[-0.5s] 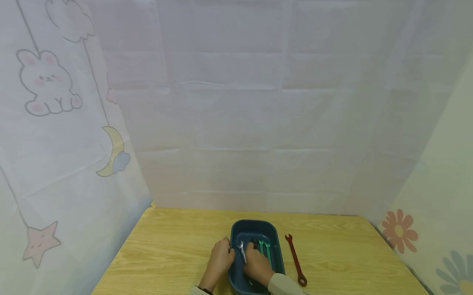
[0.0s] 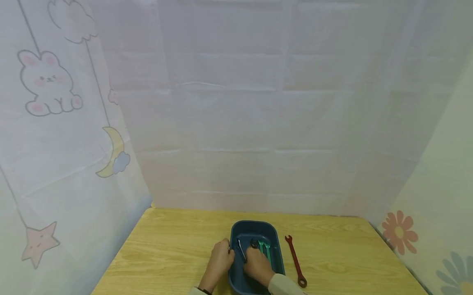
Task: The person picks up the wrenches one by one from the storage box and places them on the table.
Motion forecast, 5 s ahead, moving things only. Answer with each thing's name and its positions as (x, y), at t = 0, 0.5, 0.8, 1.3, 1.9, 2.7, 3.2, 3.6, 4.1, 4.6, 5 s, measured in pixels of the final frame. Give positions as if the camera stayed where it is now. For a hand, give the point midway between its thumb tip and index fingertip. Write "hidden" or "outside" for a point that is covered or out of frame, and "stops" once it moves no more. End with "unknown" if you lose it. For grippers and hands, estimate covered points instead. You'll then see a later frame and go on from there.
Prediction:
silver open-end wrench: (245, 259) (245, 259) (245, 259) (246, 258) (247, 257) (248, 253) (247, 251) (248, 249) (251, 248) (253, 247) (255, 245)
right hand: (253, 268) (254, 267) (255, 267) (256, 267) (257, 265) (255, 261) (254, 259) (256, 257) (258, 255) (260, 254) (261, 253)

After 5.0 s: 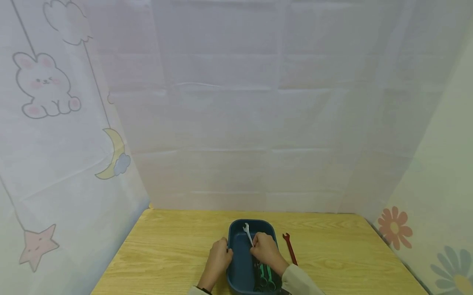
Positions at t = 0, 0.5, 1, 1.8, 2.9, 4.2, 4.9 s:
silver open-end wrench: (252, 243) (255, 243) (258, 242) (261, 241) (266, 241) (272, 240) (275, 238)
right hand: (259, 250) (262, 250) (264, 249) (267, 247) (272, 246) (279, 243) (281, 243)

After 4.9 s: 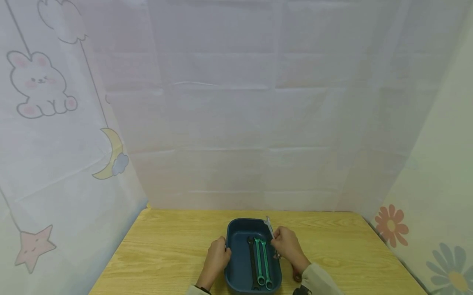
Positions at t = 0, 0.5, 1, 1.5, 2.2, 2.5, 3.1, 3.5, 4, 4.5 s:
silver open-end wrench: (273, 237) (276, 236) (278, 236) (281, 237) (285, 238) (286, 239) (290, 240) (292, 241) (295, 242) (298, 245)
right hand: (279, 242) (282, 240) (284, 240) (287, 242) (291, 242) (292, 243) (295, 244) (298, 245) (300, 247) (304, 250)

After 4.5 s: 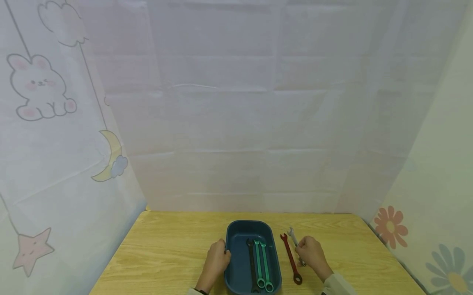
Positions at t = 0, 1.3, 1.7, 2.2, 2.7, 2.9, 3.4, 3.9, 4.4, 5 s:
right hand: (304, 252) (306, 258) (308, 259) (307, 260) (307, 263) (307, 263) (307, 264) (307, 263) stops

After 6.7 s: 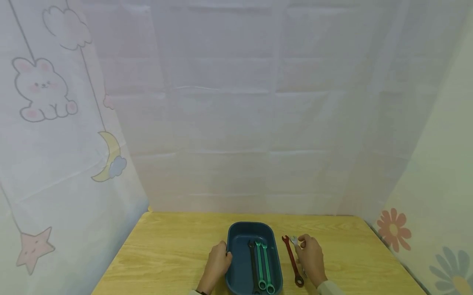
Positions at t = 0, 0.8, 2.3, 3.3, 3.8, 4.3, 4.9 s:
right hand: (302, 246) (300, 241) (296, 237) (292, 235) (289, 237) (287, 237) (283, 236)

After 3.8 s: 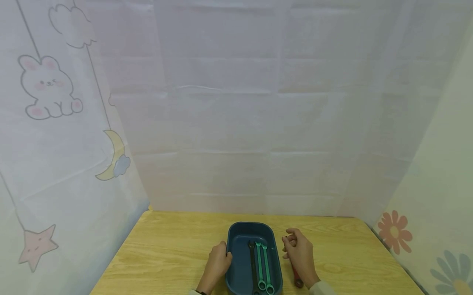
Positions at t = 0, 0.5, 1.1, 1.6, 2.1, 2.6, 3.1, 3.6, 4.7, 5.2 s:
right hand: (289, 238) (287, 238) (283, 237) (280, 238) (276, 240) (271, 243) (268, 247) (265, 249) (258, 255) (257, 263)

